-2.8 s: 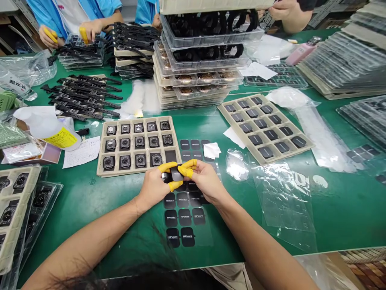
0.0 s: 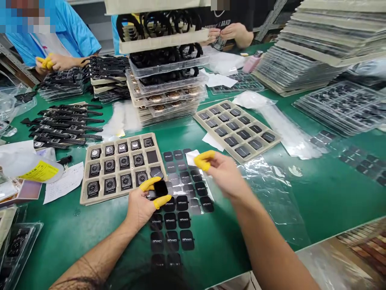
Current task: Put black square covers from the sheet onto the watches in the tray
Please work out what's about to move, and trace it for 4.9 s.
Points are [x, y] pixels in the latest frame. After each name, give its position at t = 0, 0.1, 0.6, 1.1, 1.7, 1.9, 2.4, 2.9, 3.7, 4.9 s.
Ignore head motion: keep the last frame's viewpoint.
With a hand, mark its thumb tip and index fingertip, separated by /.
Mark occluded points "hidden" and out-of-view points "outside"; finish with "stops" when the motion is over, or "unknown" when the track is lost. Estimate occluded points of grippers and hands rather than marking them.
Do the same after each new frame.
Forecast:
black smartwatch body: [159, 189] [160, 189] [162, 189] [162, 189] [161, 186] [161, 188] [164, 193] [163, 193] [153, 180] [164, 193]
small white wiping cloth: [192, 158] [192, 158] [168, 188] [164, 185] [171, 174] [183, 160] stops
clear sheet of black covers: [178, 205] [178, 205] [178, 205] [178, 205] [178, 205] [178, 205] [178, 205] [178, 205] [179, 204] [177, 216]
left hand: [169, 197]/[160, 180] [169, 197]/[161, 180] [168, 199]/[163, 179] [168, 199]/[163, 180] [168, 197]/[161, 179] [167, 196]/[159, 178] [167, 200]/[162, 185] [167, 200]/[162, 187] [162, 190]/[151, 172] [170, 200]/[164, 183]
right hand: [191, 168]/[192, 167] [204, 164]/[207, 161] [173, 180]/[169, 180] [165, 186]/[162, 189] [172, 171]/[172, 173] [179, 174]/[177, 168] [167, 188]/[170, 175] [167, 190]/[170, 177] [185, 182]/[187, 183] [162, 190]/[168, 187]

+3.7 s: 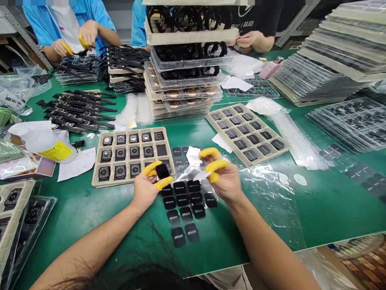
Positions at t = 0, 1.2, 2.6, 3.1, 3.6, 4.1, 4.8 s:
black smartwatch body: [162, 171] [171, 184] [170, 181] [162, 152] stops
black smartwatch body: [159, 135] [159, 135] [159, 135] [159, 136] [171, 166] [171, 181] [170, 184]
small white wiping cloth: [194, 156] [194, 156] [194, 156] [194, 156] [194, 156] [194, 156] [173, 176]
black square cover: hidden [172, 182] [170, 181] [162, 152] stops
clear sheet of black covers: [187, 195] [181, 206] stops
left hand: [171, 180]/[161, 163] [177, 191]/[172, 174] [163, 174]/[169, 176] [167, 178]/[170, 174] [177, 187]/[170, 169] [177, 189]/[174, 172] [177, 191]/[174, 172]
right hand: [199, 174]/[199, 176] [173, 180]/[177, 178] [171, 177]/[170, 172] [158, 137]/[159, 136] [167, 161]/[168, 158] [184, 176]/[183, 176] [180, 174]/[179, 175]

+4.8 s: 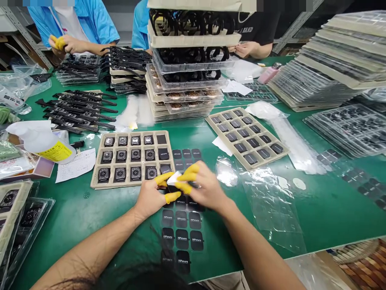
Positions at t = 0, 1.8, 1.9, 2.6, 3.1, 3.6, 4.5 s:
black smartwatch body: [171, 186] [171, 187] [171, 184] [171, 184] [168, 179] [173, 185] [178, 188]
small white wiping cloth: [174, 178] [177, 184] [177, 184] [177, 182] [193, 162] stops
right hand: [181, 176]/[181, 176] [174, 180]/[175, 184] [175, 179]/[175, 182] [177, 181]/[174, 181] [186, 177]/[180, 165] [184, 182]/[178, 165] [183, 180]/[178, 169]

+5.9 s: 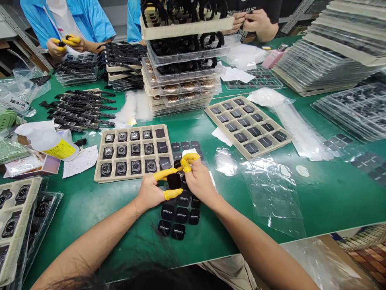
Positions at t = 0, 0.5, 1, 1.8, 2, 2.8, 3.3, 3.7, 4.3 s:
black smartwatch body: [174, 180] [170, 177] [170, 179] [170, 179] [170, 179] [170, 179] [170, 179] [174, 179] [160, 133]
black square cover: [179, 164] [176, 174] [173, 177] [173, 178] [173, 177] [173, 177] [172, 177] [174, 178] [160, 133]
left hand: [180, 191]/[176, 171] [178, 185]/[173, 166] [176, 186]/[175, 167] [177, 186]/[175, 168] [177, 186]/[174, 168] [177, 186]/[175, 168] [177, 187]/[175, 168] [178, 184]/[177, 172] [171, 173]/[174, 172]
right hand: [185, 166]/[182, 162] [176, 173]/[179, 169] [172, 176]/[178, 174] [173, 176]/[179, 174] [173, 175]/[178, 174] [172, 175]/[178, 173] [175, 175]/[178, 171] [178, 173]/[174, 172] [166, 133]/[164, 129]

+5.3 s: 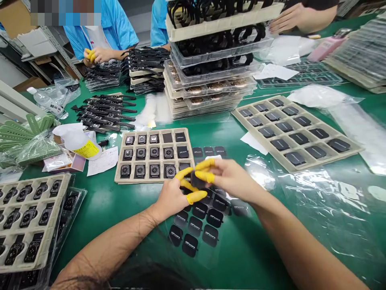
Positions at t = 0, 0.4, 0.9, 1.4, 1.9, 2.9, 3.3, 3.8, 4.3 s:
black smartwatch body: [198, 179] [199, 188] [193, 185] [193, 184] [191, 186] [194, 184] [186, 178] [181, 173] [185, 175]
small white wiping cloth: [213, 159] [213, 159] [213, 159] [215, 162] [193, 184] [202, 172] [228, 159] stops
black square cover: hidden hidden hidden hidden hidden hidden hidden [211, 171] [246, 169]
left hand: [204, 195]/[195, 171] [204, 201]/[198, 178] [201, 194]/[196, 176] [201, 194]/[195, 173] [202, 195]/[195, 174] [200, 195]/[195, 175] [196, 188]/[186, 170] [190, 183]/[179, 166] [197, 186]/[185, 166]
right hand: [195, 170]/[195, 167] [201, 183]/[200, 185] [239, 162]/[240, 162] [214, 165]/[212, 165] [204, 175]/[204, 178] [206, 173]/[207, 174] [218, 182]/[214, 164] [213, 171]/[212, 166] [247, 168]/[240, 161]

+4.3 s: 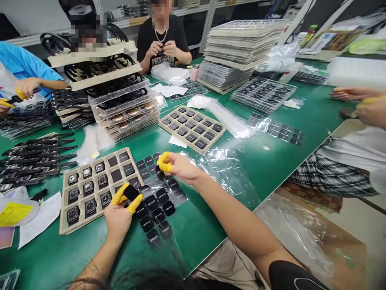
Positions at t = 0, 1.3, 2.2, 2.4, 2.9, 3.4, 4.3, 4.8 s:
black smartwatch body: [131, 193] [140, 198] stops
black square cover: [160, 172] [141, 198] stops
left hand: [142, 199]/[131, 185] [147, 203]/[141, 187] stops
right hand: [156, 172]/[158, 166] [138, 197]/[143, 190] [140, 196]/[144, 190] stops

